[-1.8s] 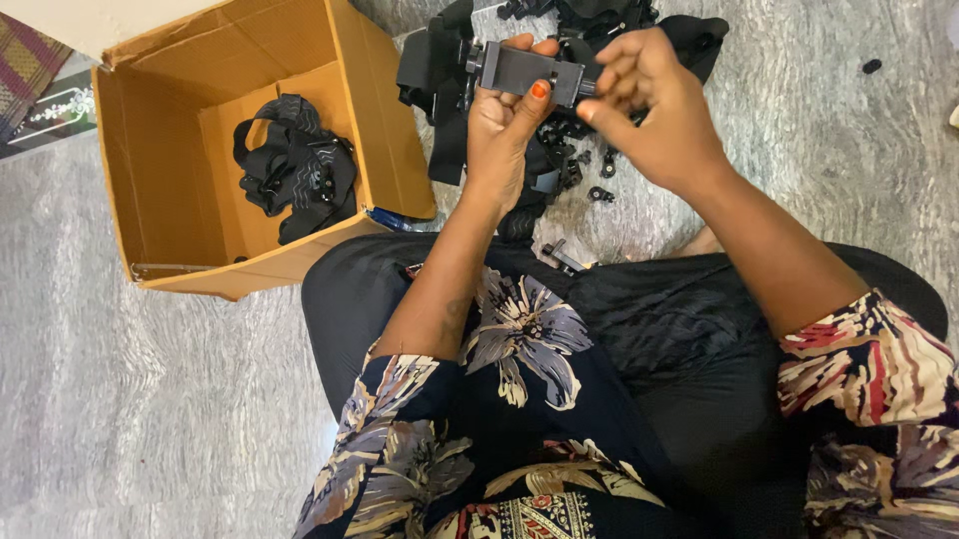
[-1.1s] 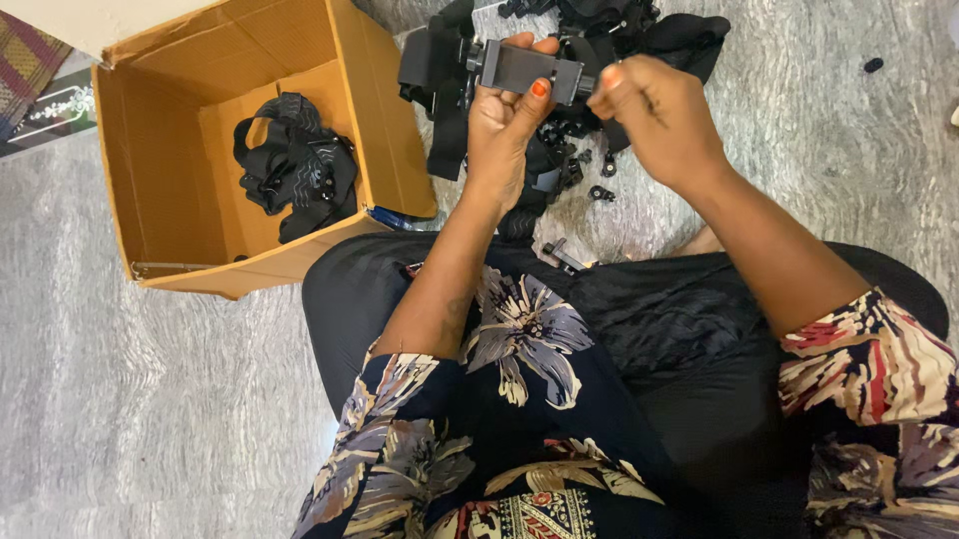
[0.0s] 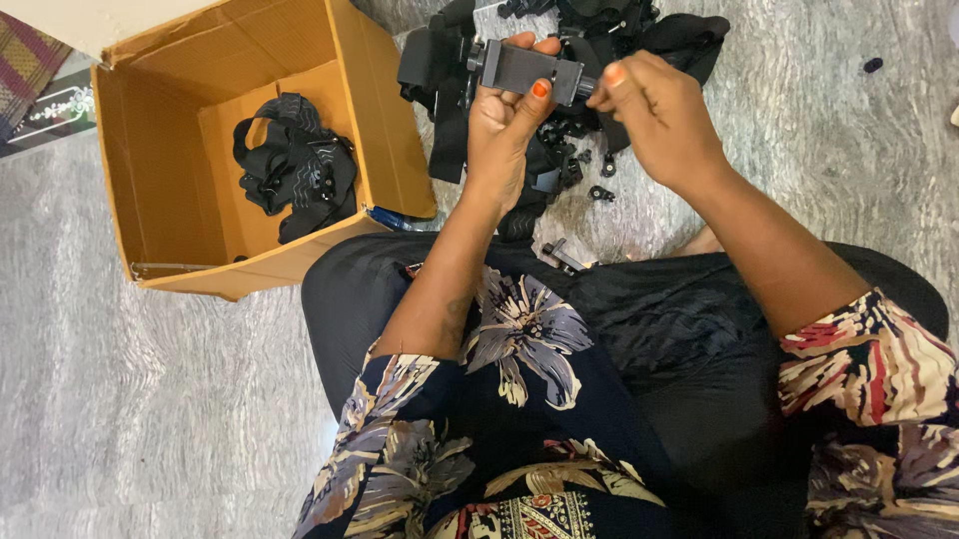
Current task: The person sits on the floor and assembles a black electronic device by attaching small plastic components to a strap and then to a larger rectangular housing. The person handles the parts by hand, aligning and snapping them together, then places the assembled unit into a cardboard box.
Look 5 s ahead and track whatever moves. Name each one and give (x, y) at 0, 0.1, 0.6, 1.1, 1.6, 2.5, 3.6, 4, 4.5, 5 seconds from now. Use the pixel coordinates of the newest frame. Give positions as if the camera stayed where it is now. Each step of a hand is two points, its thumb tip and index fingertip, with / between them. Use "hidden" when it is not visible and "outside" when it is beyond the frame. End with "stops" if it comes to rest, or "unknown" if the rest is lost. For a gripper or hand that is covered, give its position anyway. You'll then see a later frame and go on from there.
black head strap with phone clamp: (520, 70) (520, 70) (521, 70) (522, 71) (521, 71) (523, 69) (518, 64) (517, 52) (317, 35) (203, 73)
left hand: (543, 88)/(528, 41) (543, 87)/(528, 40) (544, 88)/(529, 40) (545, 88)/(530, 42) (544, 89)/(529, 42) (545, 86)/(534, 36) (520, 71)/(539, 56) (509, 66)/(526, 27) (339, 33)/(331, 16) (278, 63)/(193, 79)
right hand: (605, 76)/(599, 94) (621, 70)/(604, 89) (613, 77)/(599, 98) (619, 75)/(603, 92) (612, 78)/(600, 95) (588, 104)/(599, 77) (590, 105)/(582, 128) (591, 104)/(586, 116) (592, 117)/(585, 112) (595, 119)/(588, 114)

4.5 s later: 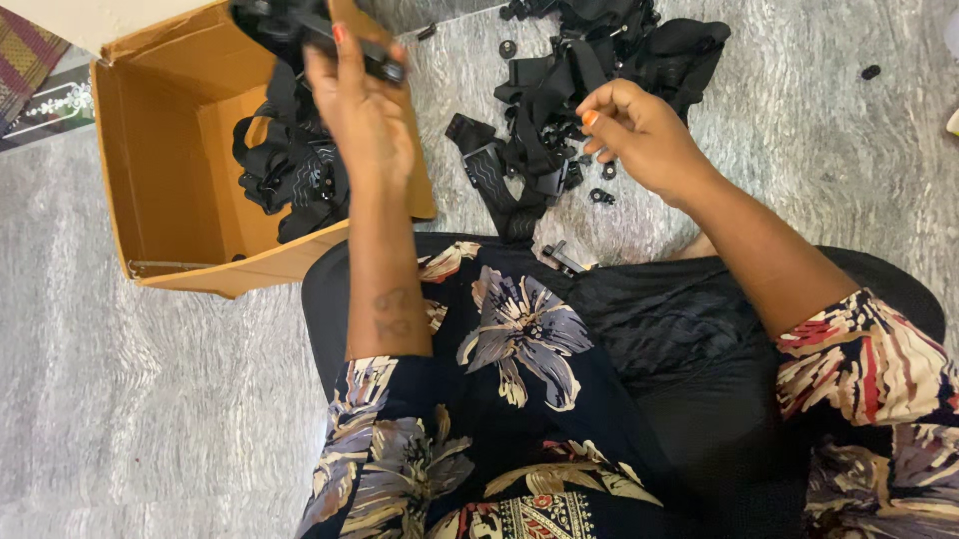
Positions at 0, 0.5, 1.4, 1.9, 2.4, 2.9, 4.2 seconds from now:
black head strap with phone clamp: (318, 36) (203, 72) (272, 164) stops
black head strap with phone clamp: (569, 72) (569, 72) (569, 72) (569, 72) (587, 83) (615, 48) (569, 80)
left hand: (339, 34)/(332, 17) (279, 64)/(193, 78) (532, 116)/(527, 75) (549, 183)/(577, 151) (559, 106)/(553, 93) (565, 85)/(549, 35) (515, 57)/(526, 26)
right hand: (589, 119)/(583, 115) (592, 122)/(586, 117) (622, 119)/(627, 110) (616, 169)/(620, 139) (598, 161)/(604, 106) (635, 58)/(633, 57) (570, 153)/(566, 129)

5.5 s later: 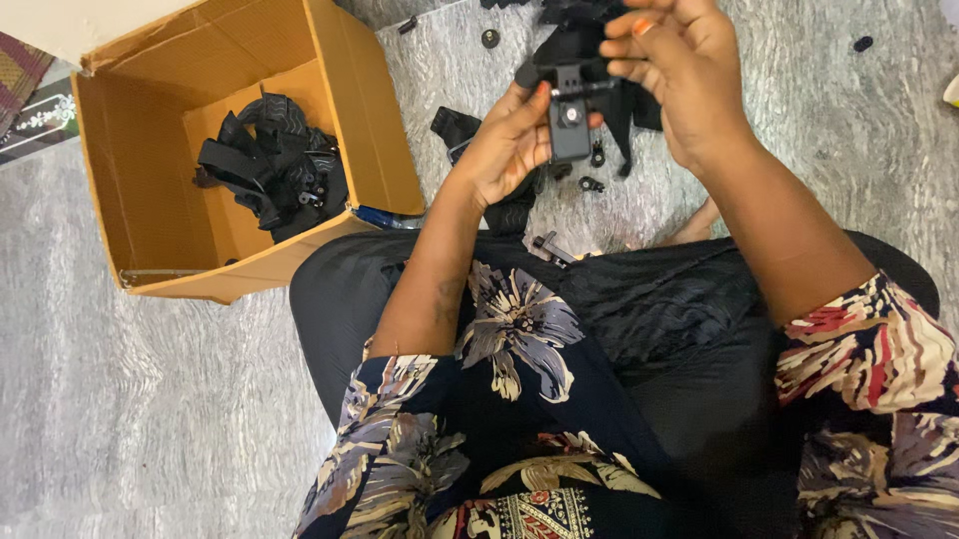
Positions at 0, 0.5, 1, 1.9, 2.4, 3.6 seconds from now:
black head strap with phone clamp: (569, 93) (556, 73) (560, 61) (556, 65) (543, 74) (563, 69)
left hand: (543, 84)/(564, 69) (532, 77)/(553, 71) (537, 87)/(533, 59) (531, 75)/(534, 57) (505, 57)/(559, 78) (514, 62)/(537, 82)
right hand: (644, 22)/(632, 3) (575, 94)/(582, 69) (581, 95)/(585, 64) (591, 86)/(585, 64) (590, 73)/(598, 36) (618, 47)/(630, 49)

